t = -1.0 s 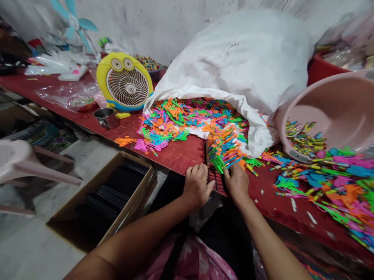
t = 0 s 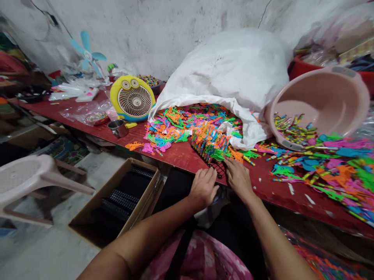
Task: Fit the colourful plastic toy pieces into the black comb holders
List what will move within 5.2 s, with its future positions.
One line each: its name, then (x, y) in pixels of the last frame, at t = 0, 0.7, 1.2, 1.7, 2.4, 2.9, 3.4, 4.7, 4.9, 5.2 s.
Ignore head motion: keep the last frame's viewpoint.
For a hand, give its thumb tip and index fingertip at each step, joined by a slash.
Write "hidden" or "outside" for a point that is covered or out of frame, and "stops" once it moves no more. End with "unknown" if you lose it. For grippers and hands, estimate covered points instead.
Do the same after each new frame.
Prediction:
left hand: (218, 187)/(217, 171) (215, 182)/(211, 168) (213, 175)/(210, 164) (197, 163)/(200, 157) (193, 162)/(194, 158) (194, 164)/(195, 157) (192, 164)/(194, 156) (212, 148)/(207, 139) (222, 142)/(214, 140) (217, 140)/(213, 141)
right hand: (227, 169)/(222, 161) (228, 168)/(223, 160) (233, 170)/(225, 164) (224, 173)/(214, 167) (222, 172)/(213, 166) (223, 172)/(216, 166) stops

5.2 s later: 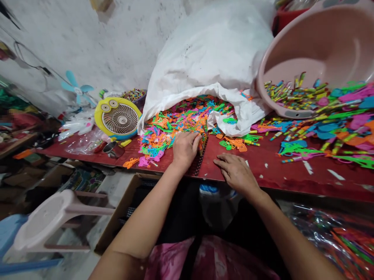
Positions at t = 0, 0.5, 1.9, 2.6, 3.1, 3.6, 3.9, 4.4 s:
black comb holder with colourful toy pieces: (198, 149) (199, 147) (195, 146) (193, 145) (194, 145) (193, 145) stops
orange plastic toy piece: (237, 144) (237, 144) (249, 159) (234, 155) (223, 152) (213, 152) (207, 154) (207, 153)
left hand: (201, 137)/(199, 138) (202, 137)/(199, 135) (201, 176)/(196, 165) (201, 175)/(196, 165) (201, 174)/(199, 162) stops
right hand: (221, 167)/(213, 162) (225, 155)/(220, 153) (250, 165)/(262, 167) unknown

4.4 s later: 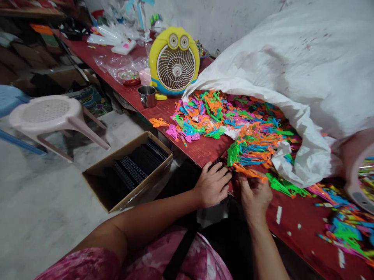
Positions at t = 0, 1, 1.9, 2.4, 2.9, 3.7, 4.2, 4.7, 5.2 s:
black comb holder with colourful toy pieces: (245, 154) (251, 154) (254, 159) (254, 167) (248, 167) (251, 163) stops
orange plastic toy piece: (250, 173) (242, 166) hidden hidden hidden hidden hidden hidden hidden
pink plastic toy piece: hidden hidden hidden hidden hidden hidden hidden (353, 252) (344, 227)
left hand: (228, 187)/(234, 175) (230, 184)/(235, 175) (260, 164)/(254, 164) (233, 153)/(231, 148) (229, 189)/(230, 172) (260, 208)/(259, 192) (255, 205)/(260, 194) (249, 204)/(255, 199) (240, 179)/(239, 171)
right hand: (242, 174)/(246, 172) (240, 171)/(240, 174) (239, 168)/(236, 168) (259, 189)/(256, 182) (241, 197)/(240, 184) (363, 254)/(354, 258) (328, 238)/(334, 249) (340, 251)/(356, 252) (320, 225)/(317, 227)

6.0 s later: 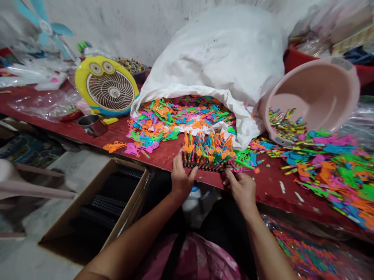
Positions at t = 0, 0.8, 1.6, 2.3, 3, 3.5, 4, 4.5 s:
black comb holder with colourful toy pieces: (207, 156) (210, 154) (204, 149) (205, 149) (207, 151) (196, 155) (185, 149) (193, 152)
pink plastic toy piece: (231, 164) (226, 167) (229, 161) (231, 156) (225, 158) (202, 163) (190, 159) (183, 158)
blue and green plastic toy pieces: (248, 159) (248, 159) (248, 159) (248, 159) (248, 159) (247, 158) (248, 165) (239, 168)
left hand: (196, 166)/(182, 151) (193, 166)/(183, 151) (239, 156)/(232, 159) (235, 156)/(231, 155) (228, 155)/(225, 155) (192, 160)/(198, 154) (185, 164)/(174, 154) (185, 161)/(185, 158)
right hand: (226, 170)/(225, 181) (223, 170)/(225, 177) (221, 168)/(217, 165) (223, 171)/(219, 170) (218, 172)/(215, 167) (261, 165)/(253, 161) (259, 171)/(254, 166) unknown

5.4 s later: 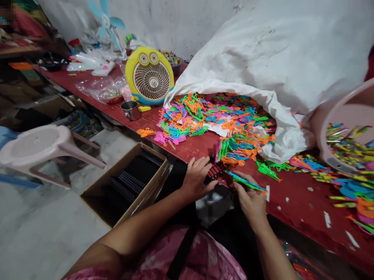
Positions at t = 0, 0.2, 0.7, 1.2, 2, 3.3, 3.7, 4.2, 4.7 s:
black comb holder with colourful toy pieces: (234, 154) (231, 153) (230, 153) (237, 147) (246, 150) (241, 146) stops
blue and green plastic toy pieces: (247, 182) (243, 179) (229, 170) (232, 168) hidden hidden hidden hidden hidden
left hand: (218, 183)/(215, 166) (216, 182)/(214, 166) (216, 181)/(214, 165) (233, 166)/(232, 167) (234, 159)/(230, 160) (224, 159)/(218, 152) (221, 160)/(219, 158) (221, 158)/(217, 160) (215, 161)/(216, 157)
right hand: (234, 181)/(232, 174) (233, 178)/(231, 173) (228, 175)/(225, 173) (227, 171)/(226, 175) (234, 174)/(230, 172) (223, 163)/(222, 163) (244, 166)/(241, 164) stops

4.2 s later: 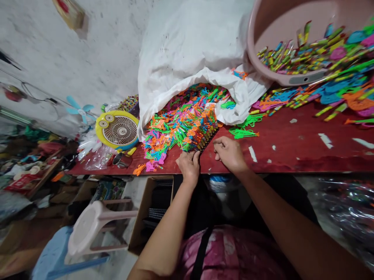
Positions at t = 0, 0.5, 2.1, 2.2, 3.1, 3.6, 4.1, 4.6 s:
black comb holder with colourful toy pieces: (200, 134) (201, 134) (206, 134) (206, 134) (210, 133) (214, 146) (214, 145) (210, 142)
pink toy piece with yellow stick: hidden hidden hidden (273, 115) (259, 131) stops
blue plastic toy piece: hidden hidden hidden hidden (303, 93) (264, 138) (249, 144) (241, 142)
left hand: (198, 152)/(199, 155) (193, 158)/(194, 153) (234, 171)/(239, 162) (215, 163)/(218, 157) (202, 144)/(185, 133) (208, 163)/(191, 154) (207, 164)/(191, 154) (233, 153)/(231, 136)

